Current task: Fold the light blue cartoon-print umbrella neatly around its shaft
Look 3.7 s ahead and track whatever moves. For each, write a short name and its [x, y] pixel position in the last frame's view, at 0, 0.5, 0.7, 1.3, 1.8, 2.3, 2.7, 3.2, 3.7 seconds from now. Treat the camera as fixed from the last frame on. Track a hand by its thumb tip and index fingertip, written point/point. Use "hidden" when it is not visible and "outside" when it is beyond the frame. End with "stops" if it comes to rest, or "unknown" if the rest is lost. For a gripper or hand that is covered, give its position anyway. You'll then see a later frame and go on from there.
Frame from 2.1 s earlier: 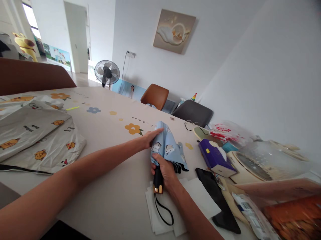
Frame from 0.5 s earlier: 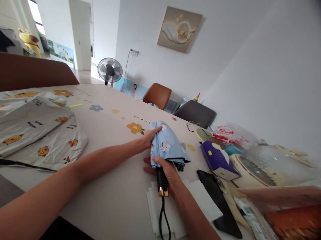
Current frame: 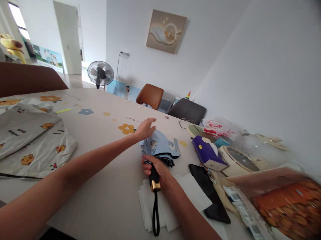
light blue cartoon-print umbrella: [157, 151] [157, 152] [158, 148] [149, 146] stops
left hand: [156, 129]/[159, 122] [171, 144]/[175, 147] [171, 129]/[176, 131] [119, 140]/[123, 140] [118, 143]/[117, 145] [112, 146]/[118, 148] [114, 132]/[119, 133] [128, 126]/[127, 126] [132, 128]/[129, 128]
right hand: [143, 155]/[145, 157] [144, 155]/[145, 157] [144, 154]/[146, 157] [148, 149]/[146, 156] [152, 145]/[147, 155] [146, 154]/[148, 158] stops

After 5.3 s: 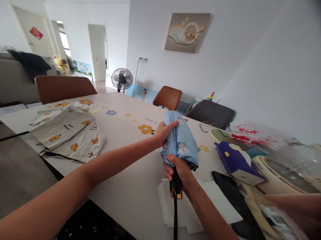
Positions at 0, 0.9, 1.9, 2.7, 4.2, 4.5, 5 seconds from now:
light blue cartoon-print umbrella: [178, 145] [173, 142] [182, 138] [176, 142] [171, 150] [168, 148] [163, 153]
right hand: [166, 156]/[172, 166] [163, 155]/[161, 156] [174, 148]/[178, 157] [165, 157]/[171, 165] [158, 155]/[159, 163] [158, 155]/[156, 154] [154, 160]/[154, 164]

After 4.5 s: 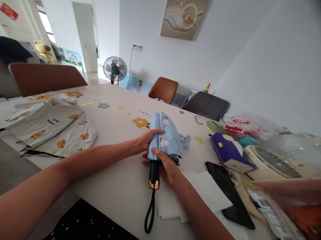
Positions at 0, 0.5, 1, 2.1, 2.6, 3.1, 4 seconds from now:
light blue cartoon-print umbrella: [162, 141] [158, 146] [162, 148] [153, 142] [154, 142] [155, 141] [164, 143]
left hand: [164, 132]/[166, 134] [153, 119]/[153, 122] [177, 138]/[175, 137] [115, 128]/[118, 126] [106, 118]/[107, 121] unknown
right hand: [153, 148]/[150, 148] [148, 154]/[149, 157] [148, 154]/[148, 156] [159, 142]/[151, 154] [151, 150]/[152, 154] [150, 152]/[154, 160] [147, 158]/[150, 169]

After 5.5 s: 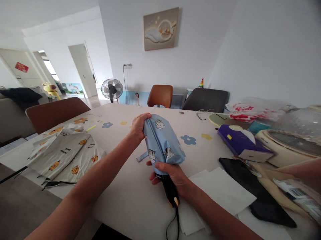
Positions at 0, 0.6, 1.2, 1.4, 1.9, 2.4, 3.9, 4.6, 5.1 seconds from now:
light blue cartoon-print umbrella: [162, 148] [166, 152] [166, 149] [170, 145] [165, 145] [162, 146] [161, 147] [164, 146] [170, 143]
left hand: [151, 115]/[149, 116] [151, 127]/[152, 130] [165, 130]/[163, 130] [162, 121]/[161, 122] [150, 122]/[154, 112] [140, 124]/[146, 120] [153, 160]/[151, 163] [148, 155]/[149, 161] [142, 148]/[148, 150]
right hand: [156, 163]/[152, 162] [158, 159]/[157, 166] [159, 157]/[159, 163] [159, 156]/[160, 162] [159, 160]/[160, 163] [159, 162]/[159, 165] [160, 154]/[156, 161] [161, 158]/[165, 160] [165, 154]/[168, 159]

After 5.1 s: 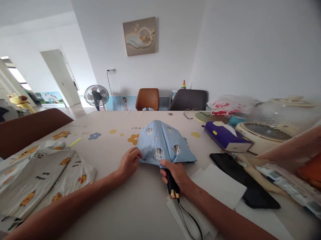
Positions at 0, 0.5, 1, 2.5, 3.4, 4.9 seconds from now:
light blue cartoon-print umbrella: [164, 147] [164, 149] [166, 151] [165, 154] [158, 157] [169, 161]
left hand: [136, 157]/[142, 159] [155, 152]/[156, 141] [157, 135]/[145, 126] unknown
right hand: [160, 160]/[164, 165] [158, 170]/[161, 176] [157, 172]/[162, 179] [155, 166]/[154, 167] [155, 167]/[149, 169] [152, 171]/[155, 173]

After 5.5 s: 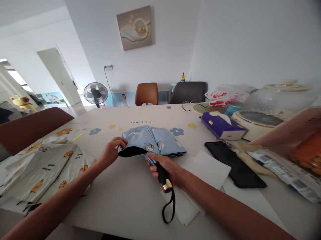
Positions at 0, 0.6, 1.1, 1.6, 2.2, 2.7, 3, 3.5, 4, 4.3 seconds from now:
light blue cartoon-print umbrella: [152, 146] [152, 143] [151, 144] [152, 144] [152, 145] [152, 146] [152, 146] [153, 145] [153, 140] [151, 139]
left hand: [121, 148]/[124, 150] [130, 157]/[133, 154] [125, 156]/[127, 159] [122, 155]/[124, 159] [119, 155]/[121, 158] [123, 153]/[130, 152] [145, 149]/[141, 135] [140, 120]/[130, 118] [153, 131]/[146, 127] [151, 131]/[148, 129]
right hand: [148, 153]/[150, 158] [152, 145]/[151, 157] [154, 143]/[152, 156] [150, 149]/[151, 157] [148, 153]/[151, 157] [148, 157]/[152, 161] [144, 163]/[148, 172] [145, 167]/[150, 176] [145, 159]/[153, 168] [146, 161]/[151, 167]

